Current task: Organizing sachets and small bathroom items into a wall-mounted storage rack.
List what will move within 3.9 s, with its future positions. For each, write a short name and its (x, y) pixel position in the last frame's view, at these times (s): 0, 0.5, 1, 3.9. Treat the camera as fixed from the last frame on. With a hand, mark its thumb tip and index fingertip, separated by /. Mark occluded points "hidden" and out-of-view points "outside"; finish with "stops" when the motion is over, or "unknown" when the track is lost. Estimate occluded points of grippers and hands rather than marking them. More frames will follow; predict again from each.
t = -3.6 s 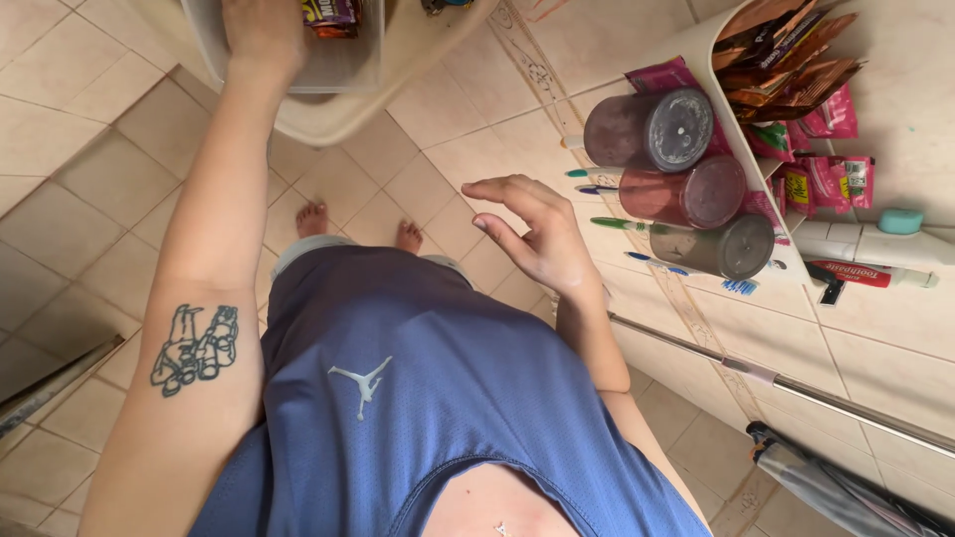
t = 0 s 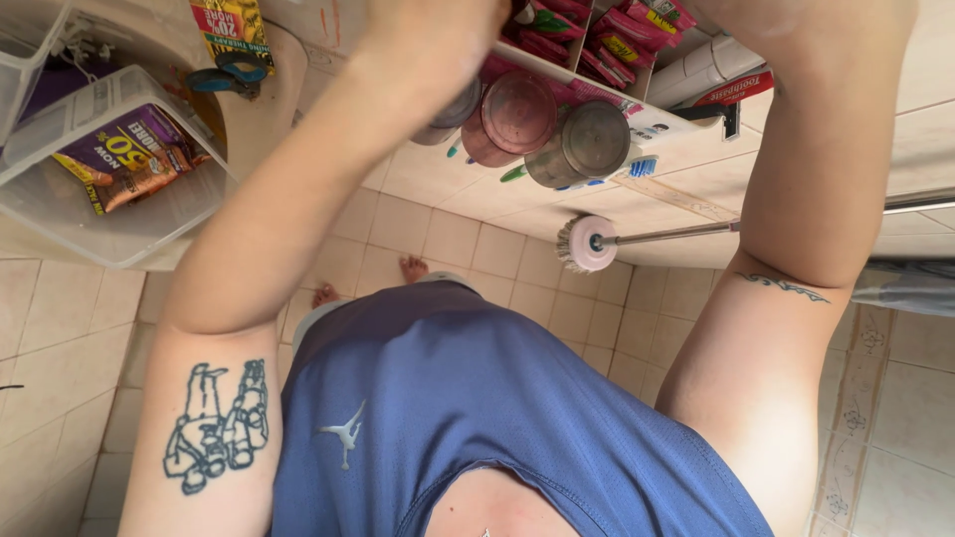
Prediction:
purple and orange sachet bunch: hidden hidden (488, 36) (585, 28)

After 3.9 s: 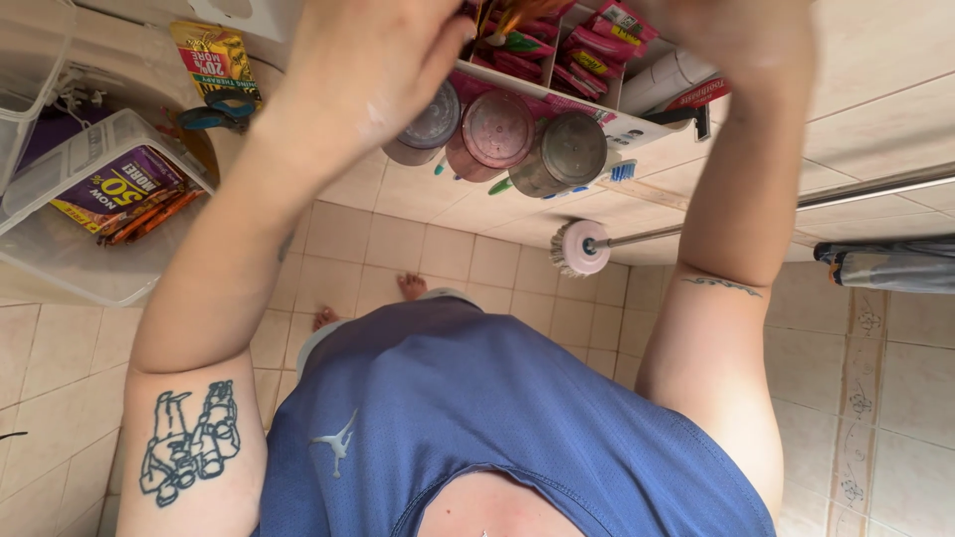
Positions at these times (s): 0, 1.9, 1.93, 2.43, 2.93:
purple and orange sachet bunch: (518, 15) (417, 32) (418, 34) (403, 37) (384, 41)
purple and orange sachet bunch: (122, 192) (122, 192) (122, 192) (122, 192) (175, 168)
left hand: (451, 29)/(450, 12) (261, 148)/(257, 108) (249, 158)/(245, 120) (104, 272)/(92, 248) (143, 185)/(144, 183)
right hand: (636, 3)/(641, 1) (462, 46)/(448, 24) (459, 43)/(452, 27) (371, 211)/(344, 75) (297, 347)/(244, 300)

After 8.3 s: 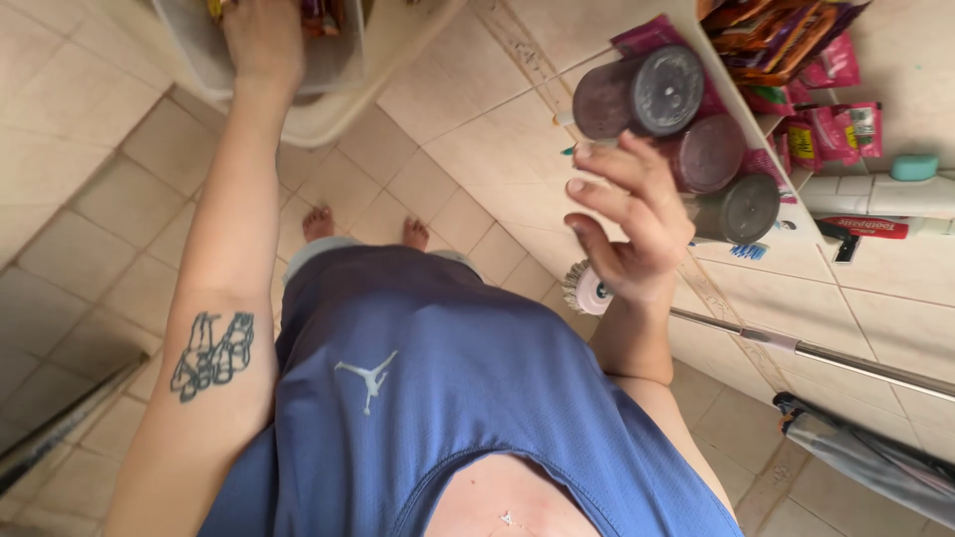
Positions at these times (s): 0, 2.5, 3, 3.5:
purple and orange sachet bunch: (316, 15) hidden (749, 10) (749, 10)
right hand: (557, 204)/(580, 181) (704, 156)/(762, 124) (433, 223)/(425, 199) (388, 212)/(373, 186)

